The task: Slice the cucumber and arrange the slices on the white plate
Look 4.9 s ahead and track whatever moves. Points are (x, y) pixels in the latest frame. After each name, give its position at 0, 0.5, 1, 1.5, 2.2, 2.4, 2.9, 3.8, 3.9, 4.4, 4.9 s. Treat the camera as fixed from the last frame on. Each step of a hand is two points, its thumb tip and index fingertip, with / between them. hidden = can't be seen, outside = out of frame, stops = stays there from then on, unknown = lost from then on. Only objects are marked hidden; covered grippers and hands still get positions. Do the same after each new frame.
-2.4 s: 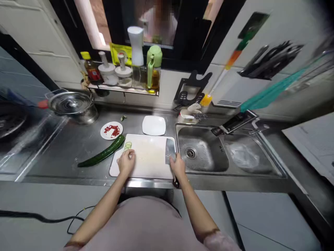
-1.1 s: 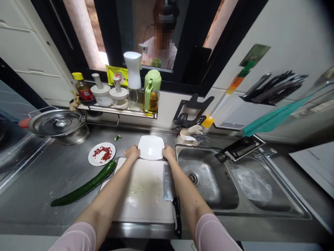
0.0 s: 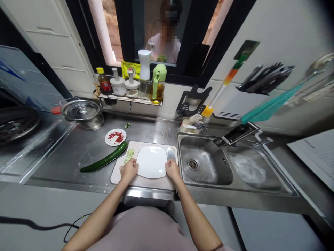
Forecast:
thin cucumber slice: hidden hidden hidden hidden (122, 172) (122, 171) (130, 168) (145, 157) (146, 157) (148, 156) (148, 155)
left hand: (136, 164)/(136, 164) (134, 167)/(135, 166) (134, 166)/(134, 164) (134, 165)/(135, 164) (121, 171)/(119, 169) (123, 172)/(120, 171) (129, 167)/(128, 166) (144, 151)/(144, 151) (145, 151)/(146, 151) (149, 154)/(145, 148) (149, 153)/(145, 145)
right hand: (167, 164)/(166, 164) (165, 165)/(164, 165) (164, 165)/(164, 164) (164, 165)/(164, 165) (168, 167)/(168, 167) (166, 167)/(166, 168) (159, 165)/(158, 165) (150, 154)/(149, 156) stops

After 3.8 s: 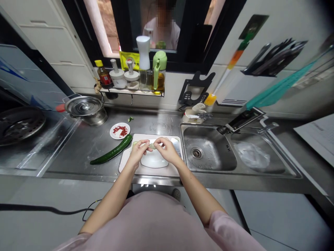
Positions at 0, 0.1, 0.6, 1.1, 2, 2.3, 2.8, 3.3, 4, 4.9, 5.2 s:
right hand: (155, 143)/(155, 146) (155, 145)/(154, 147) (157, 146)/(156, 149) (156, 145)/(156, 148) (157, 147)/(156, 148) (158, 144)/(157, 146) (158, 145)/(158, 144) (157, 147)/(157, 147) (164, 147)/(163, 145) (167, 153)/(166, 152) (168, 154)/(166, 153)

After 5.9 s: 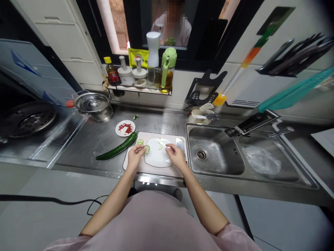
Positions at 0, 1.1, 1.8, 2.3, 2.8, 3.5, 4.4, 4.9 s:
thin cucumber slice: (147, 149) (161, 151) (158, 151) (159, 147) (159, 145) stops
left hand: (146, 148)/(143, 147) (157, 150)/(157, 148) (156, 150)/(155, 146) (159, 149)/(156, 144) (157, 144)/(154, 143) (156, 144)/(157, 142) (159, 142)/(159, 143) (159, 143)/(158, 143)
right hand: (167, 149)/(165, 147) (160, 148)/(160, 149) (161, 151)/(161, 152) (162, 150)/(162, 151) (162, 143)/(162, 143) (163, 142)/(162, 140) (166, 142)/(166, 142) (162, 147)/(164, 147)

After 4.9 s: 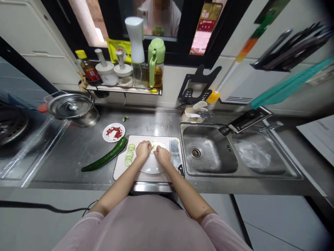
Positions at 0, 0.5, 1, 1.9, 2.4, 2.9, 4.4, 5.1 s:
thin cucumber slice: hidden hidden hidden hidden (127, 163) (127, 162) (150, 156) (153, 154)
left hand: (152, 147)/(151, 147) (152, 147)/(150, 146) (152, 147)/(149, 146) (137, 148)/(137, 147) (124, 163)/(122, 161) (127, 164)/(124, 163) (149, 152)/(150, 150) (153, 155)/(148, 144)
right hand: (155, 151)/(157, 151) (155, 151)/(157, 151) (159, 145)/(161, 146) (165, 153)/(165, 156) (167, 160)/(166, 162) (166, 160)/(166, 162) (154, 154)/(153, 155) (155, 155)/(155, 158)

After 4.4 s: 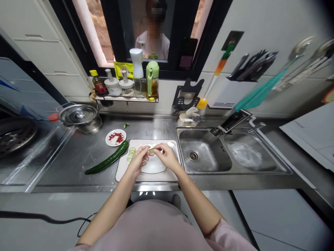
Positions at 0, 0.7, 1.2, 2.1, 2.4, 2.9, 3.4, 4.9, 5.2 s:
thin cucumber slice: (150, 151) (152, 150) (155, 150) (160, 154) (161, 155) (161, 156) (161, 156) (159, 158) (159, 158)
left hand: (150, 147)/(150, 147) (153, 149)/(148, 142) (155, 151)/(152, 145) (158, 156)/(160, 151) (158, 156)/(160, 153) (158, 156)/(160, 154) (158, 156)/(159, 154) (132, 165)/(132, 163) (126, 164)/(124, 162)
right hand: (154, 149)/(153, 150) (155, 150)/(155, 153) (158, 153)/(158, 155) (163, 157)/(162, 158) (163, 159)/(162, 159) (163, 161)/(162, 159) (163, 161)/(162, 159) (167, 156)/(166, 153) (163, 156)/(162, 153)

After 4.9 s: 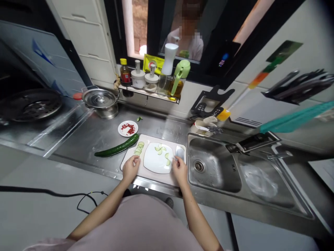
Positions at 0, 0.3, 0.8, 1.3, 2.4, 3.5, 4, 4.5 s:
thin cucumber slice: (137, 154) (137, 154) (136, 154) (152, 151) (159, 152) (160, 151) (162, 152) (166, 156)
left hand: (138, 160)/(139, 158) (133, 157)/(132, 154) (135, 155)/(134, 154) (150, 149)/(149, 148) (157, 150)/(156, 150) (160, 152)/(157, 143) (160, 154)/(157, 148) (164, 158)/(162, 153)
right hand: (175, 160)/(174, 157) (171, 159)/(171, 156) (172, 163)/(171, 160) (164, 152)/(162, 149) (163, 152)/(162, 155) (162, 154)/(162, 157) (164, 155)/(166, 156) (171, 156)/(170, 156)

